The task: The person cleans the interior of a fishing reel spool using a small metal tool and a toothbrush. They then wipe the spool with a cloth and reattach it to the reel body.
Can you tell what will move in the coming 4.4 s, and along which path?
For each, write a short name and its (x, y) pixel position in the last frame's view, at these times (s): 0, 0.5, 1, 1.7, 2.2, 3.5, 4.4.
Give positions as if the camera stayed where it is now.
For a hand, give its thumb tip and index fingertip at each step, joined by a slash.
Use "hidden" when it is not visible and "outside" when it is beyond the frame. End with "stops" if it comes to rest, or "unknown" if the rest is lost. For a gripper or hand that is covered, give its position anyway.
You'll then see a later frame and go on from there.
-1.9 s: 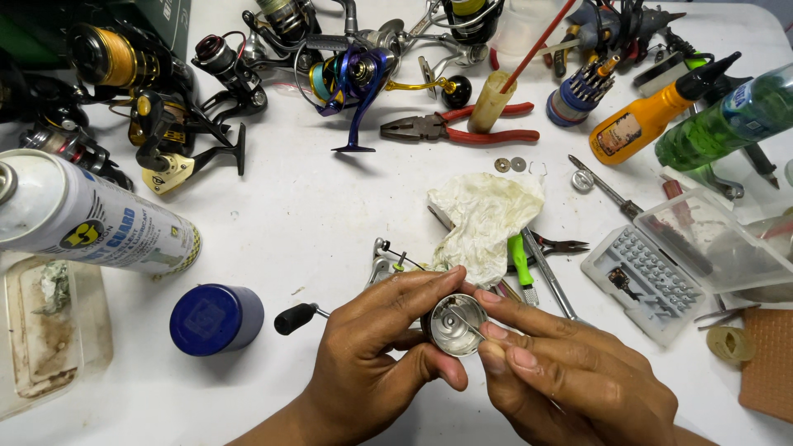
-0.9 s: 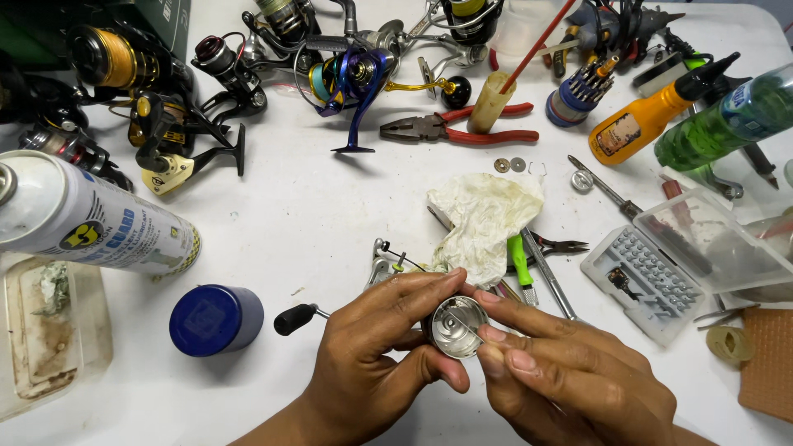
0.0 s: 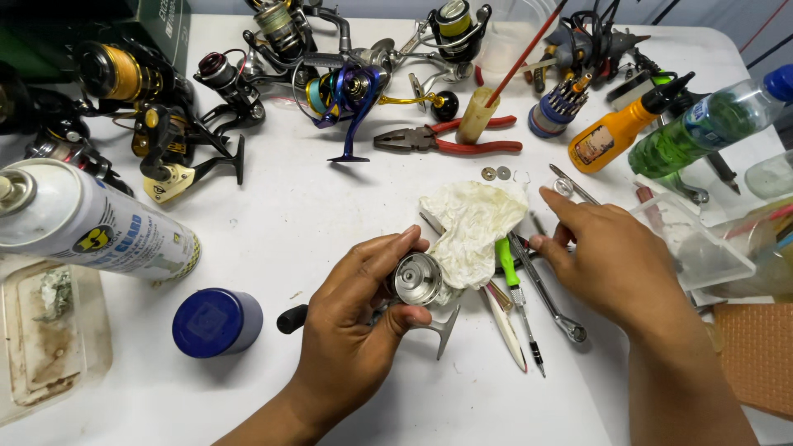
metal reel spool: (416, 279) (409, 274) (407, 272) (406, 271) (405, 272) (406, 273) (403, 293)
stained white cloth: (472, 228) (506, 194) (542, 215) stops
pink and white toothbrush: (503, 325) (503, 325) (476, 288) (470, 295) (492, 263) (476, 279) (506, 255)
left hand: (428, 305)/(412, 233) (414, 295)/(404, 221) (409, 296)/(402, 220) (410, 293)/(402, 218) (406, 294)/(400, 218) (413, 294)/(401, 224) (386, 295)/(417, 264)
right hand: (536, 238)/(542, 191) (539, 203)/(544, 190) (473, 292)/(487, 289) (470, 302)/(480, 289) (507, 280)/(497, 234) (515, 289)/(474, 265) (509, 247)/(484, 242)

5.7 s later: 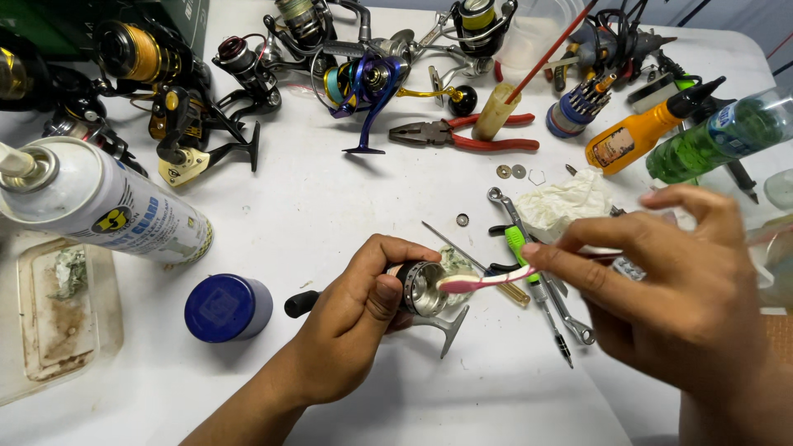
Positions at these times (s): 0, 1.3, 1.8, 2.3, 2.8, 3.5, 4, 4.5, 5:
metal reel spool: (420, 287) (397, 222) (396, 223) (420, 252) (422, 260) (418, 261) (419, 263) (421, 269) (422, 272)
pink and white toothbrush: (533, 269) (546, 249) stops
red-handled paintbrush: (546, 55) (572, 30) (631, 35) (670, 348) (563, 375) (557, 368) (549, 364) (552, 367) (570, 367)
left hand: (394, 276)/(435, 263) (405, 246)/(406, 182) (397, 247)/(391, 199) (413, 281)/(425, 222) (415, 285)/(427, 230) (407, 288)/(426, 229) (406, 290)/(429, 231) (404, 301)/(428, 236) (407, 301)/(433, 239)
right hand: (573, 254)/(529, 250) (556, 38)/(554, 58) (623, 37)/(622, 40) (635, 315)/(666, 320) (537, 358)/(568, 356) (544, 366)/(571, 365) (537, 381)/(562, 366) (533, 379)/(557, 367) (554, 372)/(590, 365)

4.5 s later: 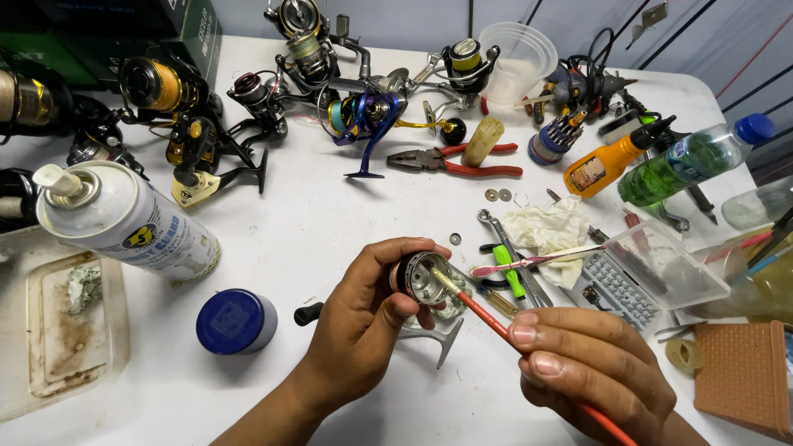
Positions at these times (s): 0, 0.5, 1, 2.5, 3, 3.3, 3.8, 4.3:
metal reel spool: (423, 276) (424, 279) (424, 281) (418, 270) (404, 266) (403, 268) (444, 271) (503, 220)
red-handled paintbrush: (537, 356) (550, 356) (557, 359) (677, 203) (526, 98) stops
left hand: (410, 302)/(428, 249) (413, 302)/(432, 251) (410, 303)/(437, 250) (410, 288)/(422, 242) (399, 291)/(404, 240) (399, 295)/(404, 239) (437, 305)/(427, 259) (423, 376)/(381, 281)
right hand: (521, 373)/(541, 359) (539, 366)/(569, 355) (548, 365)/(579, 361) (681, 202)/(680, 195) (508, 109)/(517, 100) (533, 146)/(555, 124) (442, 305)/(452, 249) (498, 252)/(513, 203)

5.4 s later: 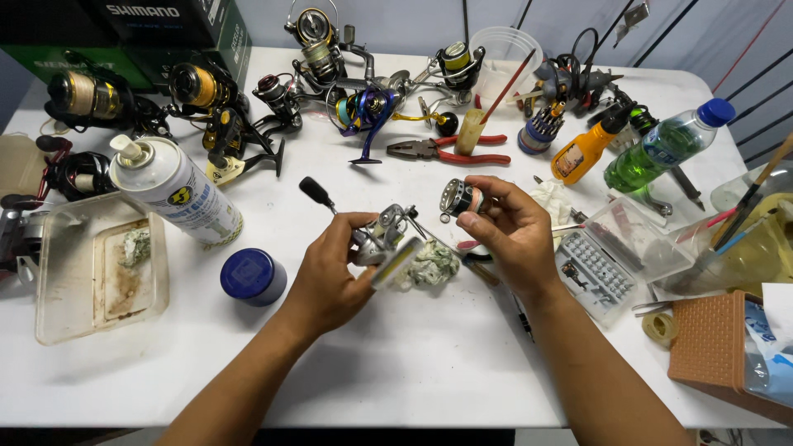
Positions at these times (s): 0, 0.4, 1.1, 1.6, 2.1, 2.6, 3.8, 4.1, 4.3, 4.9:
metal reel spool: (461, 199) (446, 202) (390, 222) (388, 223) (380, 229) (379, 240) (390, 235) (399, 235) (416, 242) (423, 247)
silver reel body with black crank knob: (384, 240) (383, 217) (364, 232) (366, 234) (371, 238) (370, 243) (383, 247) (384, 245) (393, 249) (394, 247)
left hand: (385, 259)/(370, 223) (380, 224)/(398, 212) (370, 230)/(391, 216) (369, 235)/(394, 222) (372, 241)/(396, 225) (377, 247)/(401, 225) (387, 249)/(417, 234) (382, 248)/(412, 235) (387, 253)/(418, 236) (385, 253)/(417, 242)
right hand: (462, 219)/(471, 183) (463, 231)/(471, 186) (435, 253)/(443, 205) (432, 261)/(442, 209) (427, 266)/(436, 217) (428, 273)/(437, 226) (457, 247)/(444, 213) (424, 281)/(444, 240) (418, 320)/(459, 252) (419, 322)/(457, 238)

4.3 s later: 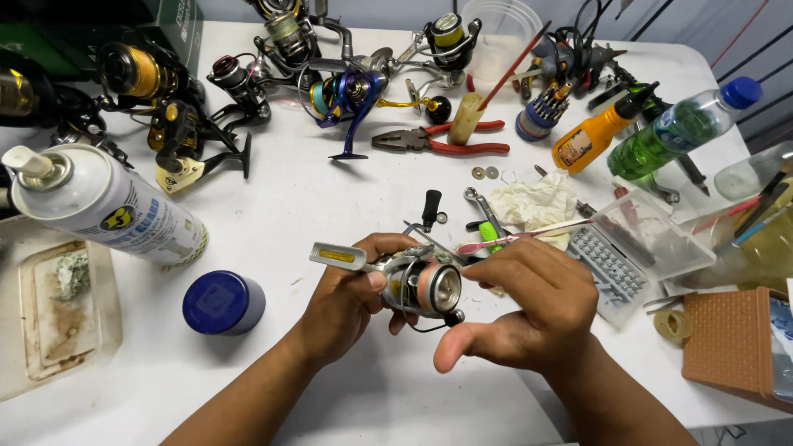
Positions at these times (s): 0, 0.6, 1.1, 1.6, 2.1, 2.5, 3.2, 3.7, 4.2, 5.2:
metal reel spool: (436, 287) (444, 291) (432, 288) (389, 249) (368, 238) (372, 236) (419, 245) (370, 266) stops
silver reel body with black crank knob: (396, 279) (393, 278) (386, 279) (354, 245) (346, 236) (347, 235) (359, 245) (351, 244) (354, 245) (366, 258)
small metal bearing ring: (441, 218) (441, 218) (441, 218) (441, 218) (441, 218) (441, 218) (441, 218) (441, 218) (442, 199) (415, 254)
crumpled green-stained tissue wad: (431, 276) (431, 276) (431, 276) (431, 276) (404, 284) (388, 307) stops
left hand: (386, 277)/(418, 250) (384, 278)/(419, 258) (380, 273)/(413, 258) (338, 247)/(366, 217) (326, 240)/(366, 213) (329, 238)/(367, 211) (342, 247)/(369, 216) (331, 245)/(365, 214) (335, 243)/(367, 214) (351, 259)/(379, 229)
right hand: (433, 368)/(474, 276) (436, 373)/(475, 262) (444, 367)/(472, 295) (504, 213)/(512, 194) (420, 282)/(414, 280) (420, 275)/(411, 243) (444, 250)/(451, 213) (451, 215)/(446, 205) (440, 201)/(438, 192) (412, 268)/(418, 241)

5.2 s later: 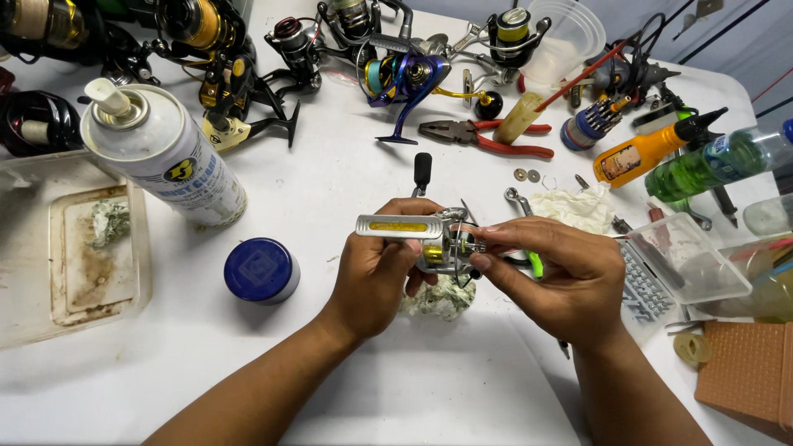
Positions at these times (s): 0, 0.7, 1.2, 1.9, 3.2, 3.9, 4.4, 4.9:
metal reel spool: (463, 248) hidden hidden hidden (483, 235) (509, 233) (488, 248) (488, 252)
silver reel body with black crank knob: (428, 244) (438, 253) (438, 250) (438, 246) (411, 227) (419, 235) (428, 243) (443, 248)
small metal bearing ring: (477, 247) (484, 248) (486, 247) (473, 248) (445, 226) (455, 235) hidden hidden
left hand: (416, 243)/(440, 217) (440, 260)/(451, 216) (438, 258)/(446, 214) (429, 247)/(446, 251) (400, 222)/(423, 201) (410, 233)/(431, 209) (421, 240)/(439, 236) (433, 251)/(447, 214)
right hand: (474, 260)/(489, 234) (488, 259)/(487, 236) (483, 263)/(485, 235) (475, 252)/(473, 259) (465, 250)/(473, 211) (507, 260)/(516, 204) (482, 274)/(489, 223) (473, 272)/(489, 224)

